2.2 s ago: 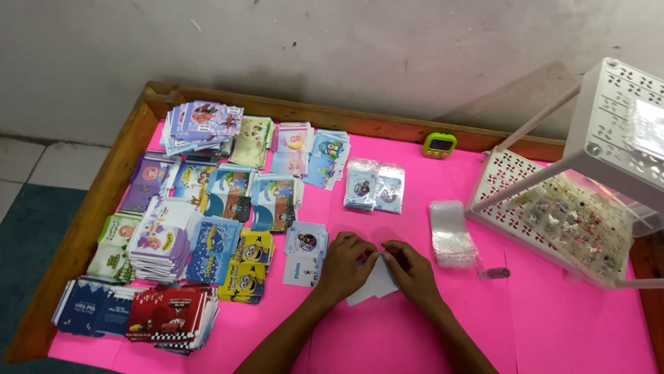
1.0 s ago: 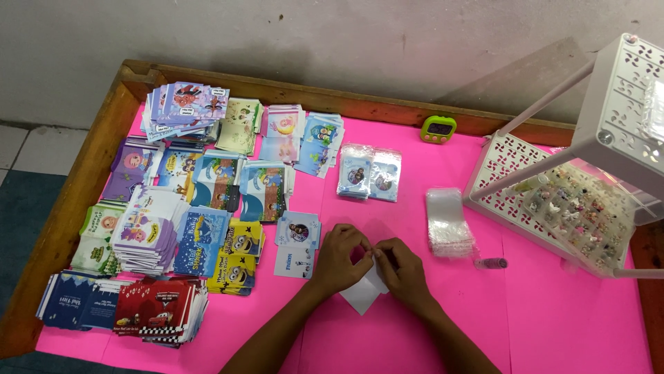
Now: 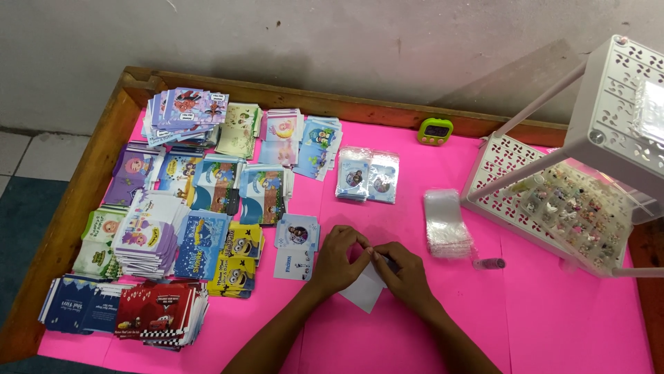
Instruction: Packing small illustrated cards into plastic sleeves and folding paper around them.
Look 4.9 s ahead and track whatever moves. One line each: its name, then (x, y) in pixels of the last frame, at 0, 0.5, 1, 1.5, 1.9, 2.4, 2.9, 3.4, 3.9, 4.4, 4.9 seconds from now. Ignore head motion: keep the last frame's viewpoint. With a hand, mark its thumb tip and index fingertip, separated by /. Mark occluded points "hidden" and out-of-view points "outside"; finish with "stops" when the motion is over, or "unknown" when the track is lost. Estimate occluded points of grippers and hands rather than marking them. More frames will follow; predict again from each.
light blue Frozen card: (364, 285) (358, 262) (360, 251) (375, 234) (386, 237) (385, 238) (392, 239) (380, 230) (380, 261) stops
left hand: (368, 248)/(368, 249) (349, 231)/(348, 236) (343, 223)/(342, 219) (357, 244)/(354, 210) (358, 243)/(360, 215) (372, 249)/(363, 222) (372, 247)/(371, 226) (361, 239)/(360, 218) (364, 248)/(370, 249) (373, 245)/(370, 244) (377, 244)/(374, 246)
right hand: (375, 253)/(369, 253) (394, 244)/(390, 245) (375, 262)/(366, 261) (384, 246)/(386, 241) (395, 243)/(402, 235) (386, 248)/(413, 218) (378, 257)/(404, 222) (400, 244)/(422, 219) (384, 250)/(386, 230) (378, 252)/(384, 234) (378, 254)/(387, 234)

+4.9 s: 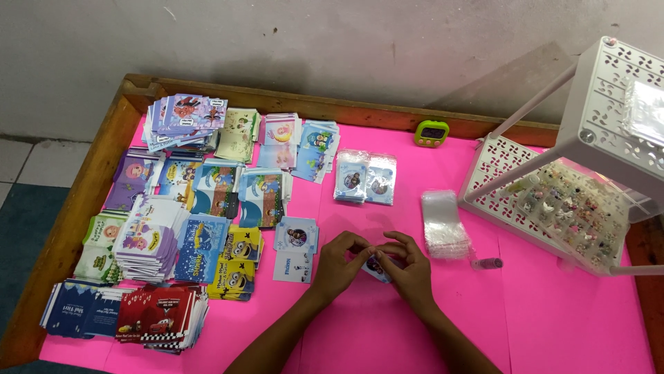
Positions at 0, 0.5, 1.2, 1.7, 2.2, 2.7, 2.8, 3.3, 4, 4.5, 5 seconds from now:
light blue Frozen card: (376, 264) (369, 255) (379, 242) (386, 238) (381, 235) (381, 240) (382, 240) (373, 265) (363, 246) (378, 251) (382, 251)
left hand: (373, 245)/(370, 247) (360, 237)/(359, 239) (364, 241)/(359, 226) (369, 243)/(369, 242) (365, 240)/(362, 243) (366, 248)/(362, 250) (362, 243)/(360, 244) (365, 245)/(366, 243) (348, 229)/(345, 225) (370, 248)/(370, 238) (375, 259)/(376, 240)
right hand: (374, 255)/(383, 235) (381, 253)/(387, 236) (381, 252)/(392, 227) (379, 254)/(398, 224) (395, 247)/(417, 223) (391, 244)/(413, 218) (391, 245)/(410, 220) (379, 252)/(389, 226) (421, 238)/(421, 227) (419, 229)/(436, 219) (414, 230)/(434, 221)

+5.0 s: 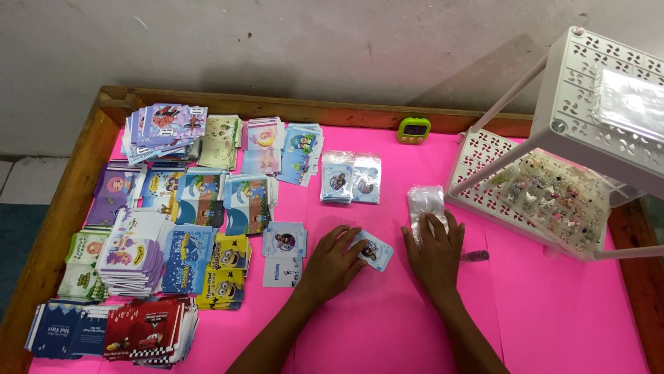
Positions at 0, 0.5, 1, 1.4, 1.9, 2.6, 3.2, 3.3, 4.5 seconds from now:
clear plastic sleeve: (427, 210) (361, 239) (332, 233) (340, 236) (341, 228) (332, 226) (350, 239) (355, 238) (362, 237)
left hand: (365, 259)/(365, 240) (367, 260)/(366, 243) (317, 223)/(330, 220) (333, 234)/(338, 220) (330, 230)/(331, 217) (339, 233)/(340, 223) (351, 243)/(355, 231) (355, 246)/(360, 233) (361, 250)/(356, 234)
right hand: (402, 228)/(421, 217) (356, 274)/(353, 251) (368, 257)/(375, 232) (366, 259)/(373, 239) (379, 250)/(390, 233) (368, 258)/(382, 236) (361, 265)/(374, 238) (365, 263)/(377, 236) (375, 254)/(388, 227)

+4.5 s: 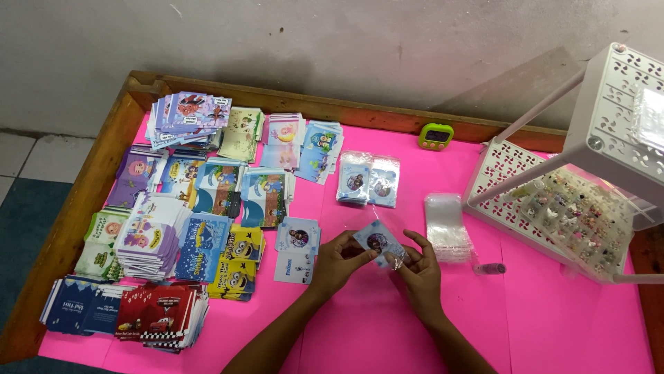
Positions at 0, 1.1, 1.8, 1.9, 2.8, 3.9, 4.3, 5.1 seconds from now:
light blue Frozen card: (379, 244) (381, 241) (383, 243) (382, 243) (381, 242) (355, 223) (376, 244) (384, 253)
clear plastic sleeve: (378, 241) (384, 243) (387, 246) (387, 246) (386, 246) (358, 216) (377, 236) (386, 246)
left hand: (375, 253)/(371, 237) (366, 245)/(366, 241) (358, 239)/(358, 235) (359, 239)/(359, 236) (358, 240)/(358, 234) (360, 243)/(354, 231) (386, 262)/(379, 247) (369, 251)/(367, 256)
right hand: (389, 259)/(404, 232) (393, 257)/(407, 237) (394, 257)/(408, 237) (394, 257)/(409, 238) (393, 258)/(409, 238) (421, 243)/(413, 233) (388, 259)/(387, 253) (393, 258)/(392, 247)

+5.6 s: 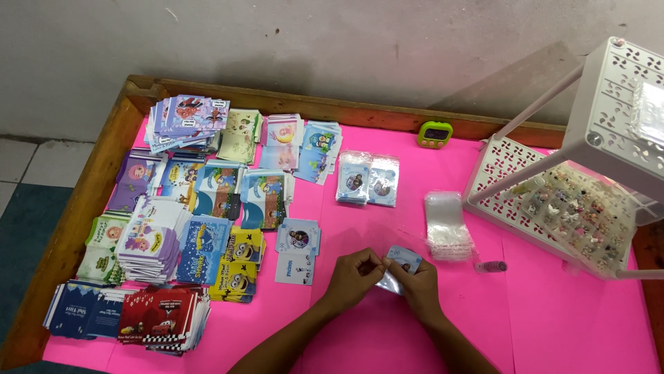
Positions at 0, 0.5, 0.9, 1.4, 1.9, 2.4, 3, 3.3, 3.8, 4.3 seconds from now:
light blue Frozen card: (398, 269) (396, 265) (391, 249) (368, 270) (366, 256) (386, 243) (378, 231) (403, 262) (400, 268) (381, 233)
clear plastic sleeve: (399, 267) (398, 258) (391, 242) (366, 267) (361, 250) (385, 236) (378, 223) (406, 260) (403, 265) (381, 225)
left hand: (386, 266)/(380, 274) (382, 264)/(381, 267) (377, 255)/(378, 253) (374, 253)/(374, 253) (362, 242)/(364, 230) (378, 256)/(377, 248) (368, 249)/(365, 244) (382, 263)/(384, 257) (383, 265)/(382, 265) (365, 244)/(367, 246)
right hand: (385, 263)/(390, 269) (406, 249)/(402, 243) (404, 249)/(396, 244) (380, 268)/(374, 261) (386, 263)/(379, 256) (384, 261)/(389, 248) (410, 247)/(415, 231) (387, 259)/(388, 246) (409, 244)/(412, 245) (392, 252)/(390, 251)

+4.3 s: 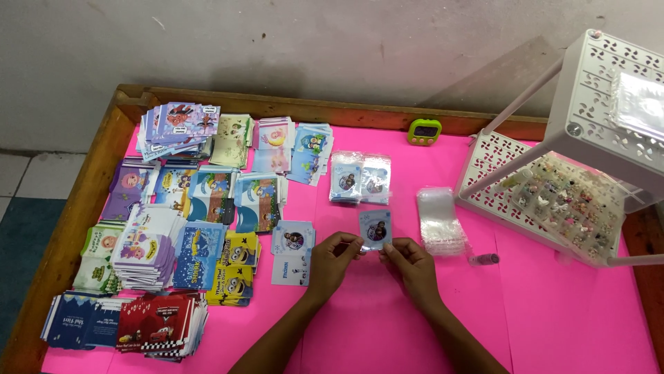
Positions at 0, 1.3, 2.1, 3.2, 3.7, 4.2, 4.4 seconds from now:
light blue Frozen card: (376, 230) (371, 234) (387, 194) (373, 188) stops
clear plastic sleeve: (376, 222) (369, 227) (388, 187) (375, 182) stops
left hand: (361, 241)/(362, 243) (350, 236)/(348, 232) (373, 260)/(375, 255) (369, 261)/(372, 256) (369, 260)/(372, 256) (369, 263)/(372, 259) (346, 244)/(351, 239)
right hand: (387, 249)/(386, 247) (385, 252)/(385, 251) (397, 212)/(404, 207) (383, 208)/(390, 201) (375, 252)/(374, 246) (375, 252)/(372, 248) (369, 255)/(369, 251)

